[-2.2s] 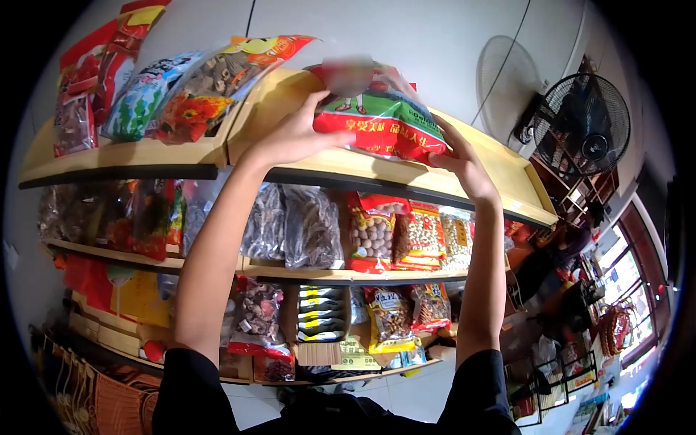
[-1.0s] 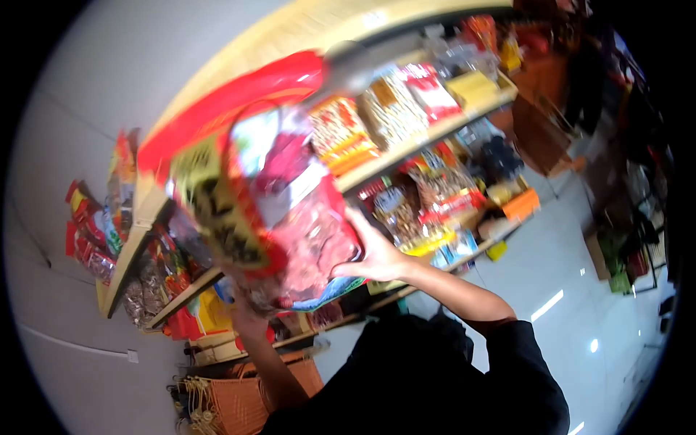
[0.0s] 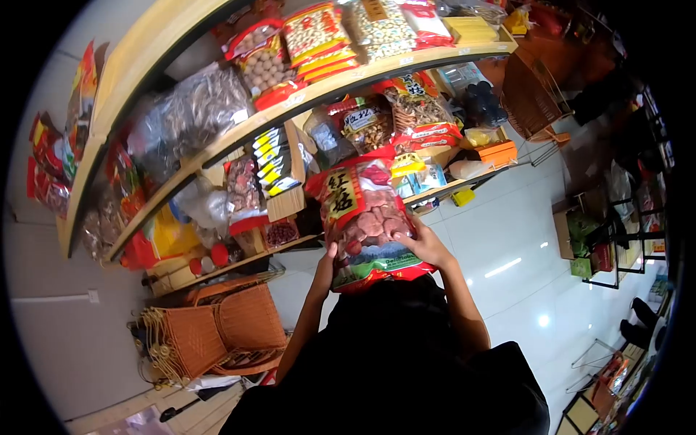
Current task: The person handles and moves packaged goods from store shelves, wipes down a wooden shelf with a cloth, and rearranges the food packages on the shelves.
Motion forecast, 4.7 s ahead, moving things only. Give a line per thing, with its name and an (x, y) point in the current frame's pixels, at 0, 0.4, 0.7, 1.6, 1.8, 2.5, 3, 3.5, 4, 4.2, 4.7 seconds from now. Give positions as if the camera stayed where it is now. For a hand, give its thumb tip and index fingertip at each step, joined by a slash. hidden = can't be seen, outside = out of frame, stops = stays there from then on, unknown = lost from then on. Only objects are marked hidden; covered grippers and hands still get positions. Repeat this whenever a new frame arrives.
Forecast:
red and green bag of red mushrooms: (364, 221) (367, 217) (349, 167) (346, 135) (341, 141) (337, 148) (344, 159) (344, 156) stops
left hand: (330, 242)/(346, 241) (336, 238)/(348, 240) (324, 186)/(326, 186) (322, 150)/(313, 159) (325, 161)/(310, 161) (334, 177)/(317, 158) (334, 223)/(331, 218) (325, 201)/(330, 200) (313, 196)/(316, 192) (314, 193)/(316, 187) (315, 189)/(317, 185)
right hand: (396, 235)/(406, 212) (399, 236)/(407, 213) (386, 180)/(389, 163) (371, 139)/(379, 135) (368, 150)/(376, 140) (387, 185)/(392, 180) (395, 195)/(395, 196) (381, 193)/(386, 189) (384, 197)/(388, 189) (377, 184)/(382, 184) (375, 172)/(381, 178)

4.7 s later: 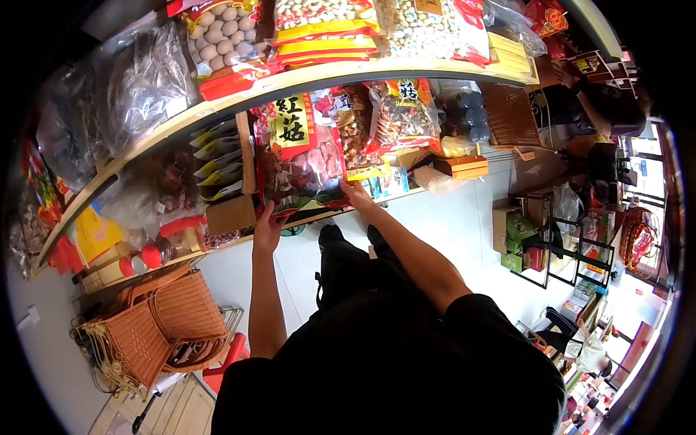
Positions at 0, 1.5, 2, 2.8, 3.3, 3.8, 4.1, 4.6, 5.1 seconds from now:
red and green bag of red mushrooms: (302, 150) (366, 207) (346, 249) (292, 252) (216, 155) (189, 45) (129, 4) hidden hidden
left hand: (270, 201)/(270, 192) (354, 292)/(347, 273) (337, 357)/(317, 335) (309, 399)/(275, 379) (248, 368)/(201, 324) (181, 353)/(127, 284) (65, 349)/(34, 271) unknown
right hand: (340, 180)/(343, 183) (425, 252)/(427, 240) (405, 326)/(400, 280) (374, 355)/(376, 324) (366, 318)/(377, 245) (377, 285)/(388, 149) (264, 295)/(237, 81) unknown

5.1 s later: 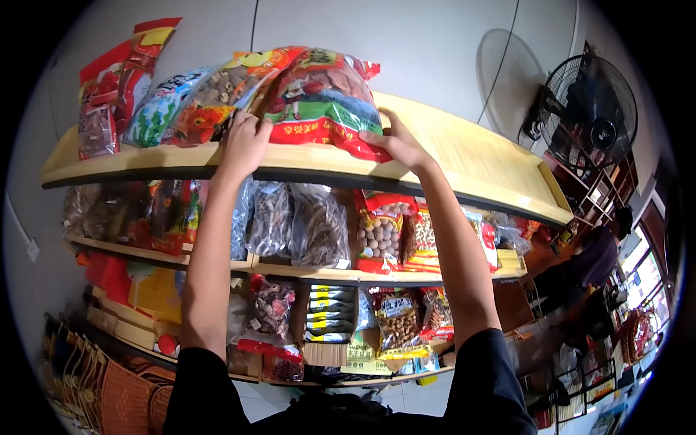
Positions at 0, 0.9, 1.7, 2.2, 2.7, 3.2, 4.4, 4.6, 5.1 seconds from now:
red and green bag of red mushrooms: (324, 103) (283, 81) (283, 81) (283, 81) (283, 81) (283, 81) (283, 81) (283, 81) hidden
red and yellow bag of antler mushrooms: (436, 313) (436, 313) (431, 318) (428, 310) (426, 316) (432, 325) (436, 343) (437, 350) (437, 357)
left hand: (268, 118)/(258, 122) (245, 160)/(232, 144) (432, 346)/(425, 322) (436, 330)/(425, 313) (424, 342)/(419, 322) (438, 356)/(433, 340) (441, 348)/(441, 347) (438, 354)/(439, 349) (432, 383)/(429, 365)
right hand: (360, 131)/(373, 117) (418, 408)/(425, 400) (460, 342)/(468, 334) (454, 334)/(459, 327) (447, 347)/(450, 340) (456, 355)/(454, 352) (463, 367)/(454, 364) (478, 364)/(462, 364) (467, 374)/(451, 371)

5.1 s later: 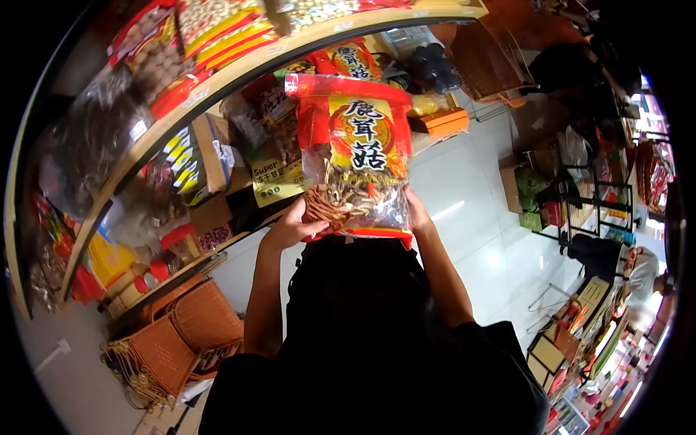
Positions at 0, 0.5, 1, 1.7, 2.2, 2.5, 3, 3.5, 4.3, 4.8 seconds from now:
red and yellow bag of antler mushrooms: (357, 158) (335, 162) (296, 177) (296, 215) (282, 219) (293, 212) (290, 228) (285, 217) (291, 215) (295, 227)
left hand: (327, 224)/(325, 187) (285, 236)/(291, 190) (271, 232)/(251, 196) (264, 242)/(268, 215) (259, 253)/(251, 218) (264, 239)/(258, 210) (243, 241)/(253, 218) (242, 264)/(246, 227) (244, 258)/(269, 240) (244, 268)/(259, 232)
right hand: (405, 185)/(384, 177) (382, 217)/(387, 169) (366, 223)/(363, 173) (328, 223)/(340, 180) (327, 226)/(334, 188) (323, 225)/(339, 189) (322, 222)/(335, 188) (336, 235)/(339, 187) (345, 229)/(343, 185) (357, 222)/(349, 195)

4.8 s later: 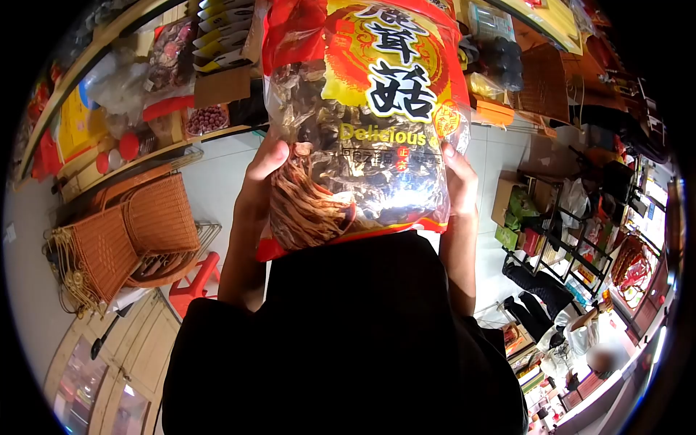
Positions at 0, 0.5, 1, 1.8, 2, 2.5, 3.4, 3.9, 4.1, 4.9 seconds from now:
red and yellow bag of antler mushrooms: (364, 117) (362, 129) (378, 147) (482, 236) (508, 225) (491, 162) hidden hidden hidden hidden
left hand: (280, 139)/(301, 111) (292, 175)/(299, 116) (335, 244)/(312, 118) (483, 350)/(461, 215) (496, 337)/(492, 210) (407, 270)/(366, 139) unknown
right hand: (445, 144)/(428, 117) (451, 151)/(424, 127) (468, 169)/(435, 140) (506, 265)/(497, 222) (515, 275)/(512, 227) (526, 251)/(528, 181) unknown

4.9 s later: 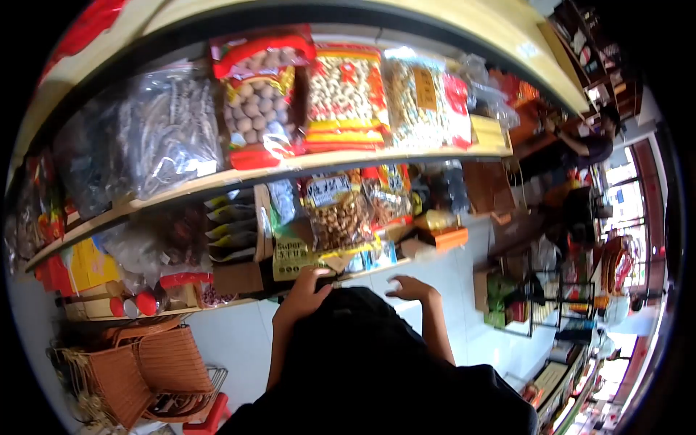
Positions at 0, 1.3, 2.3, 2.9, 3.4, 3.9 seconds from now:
yellow-edged bag of Agaricus blazei mushrooms: (337, 212) (335, 213) (335, 224) (407, 248) (441, 243) (427, 249)
left hand: (330, 287)/(326, 272) (325, 240)/(308, 233) (331, 244)/(321, 247) (402, 277)/(397, 265) (433, 244)/(440, 244) (377, 267)/(396, 264)
right hand: (386, 295)/(388, 277) (369, 254)/(379, 241) (387, 241)/(377, 243) (450, 268)/(436, 251) (492, 280)/(475, 253) (476, 290)/(468, 257)

